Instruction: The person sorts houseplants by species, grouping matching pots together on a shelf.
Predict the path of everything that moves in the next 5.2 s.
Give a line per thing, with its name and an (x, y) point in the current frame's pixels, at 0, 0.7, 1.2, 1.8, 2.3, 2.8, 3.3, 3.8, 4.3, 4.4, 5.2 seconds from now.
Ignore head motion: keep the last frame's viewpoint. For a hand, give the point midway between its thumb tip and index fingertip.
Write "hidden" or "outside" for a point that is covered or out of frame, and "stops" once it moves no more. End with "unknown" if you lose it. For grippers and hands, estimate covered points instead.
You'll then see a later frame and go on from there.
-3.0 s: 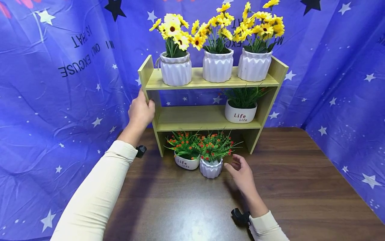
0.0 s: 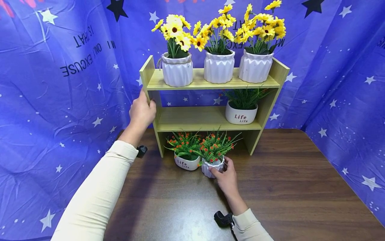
ribbed white pot with orange flowers: (213, 163) (215, 161) (217, 157) (222, 141) (216, 122) (211, 115) (208, 112) stops
right hand: (217, 163) (218, 161) (221, 158) (226, 143) (221, 122) (214, 113) (212, 108) (212, 107) (216, 115) (217, 119) (208, 152)

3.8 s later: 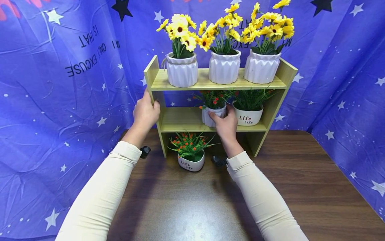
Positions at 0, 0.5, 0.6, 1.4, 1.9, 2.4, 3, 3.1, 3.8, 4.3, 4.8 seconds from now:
oval white Life pot with orange flowers: (191, 157) (191, 157) (191, 157) (191, 157) (191, 157) (191, 156) (190, 156) (191, 156) (194, 158) (195, 152) (193, 129)
right hand: (217, 108) (221, 116) (222, 120) (212, 153) (202, 158) (198, 159) (197, 158) (197, 158) (202, 158) (204, 153) (202, 132)

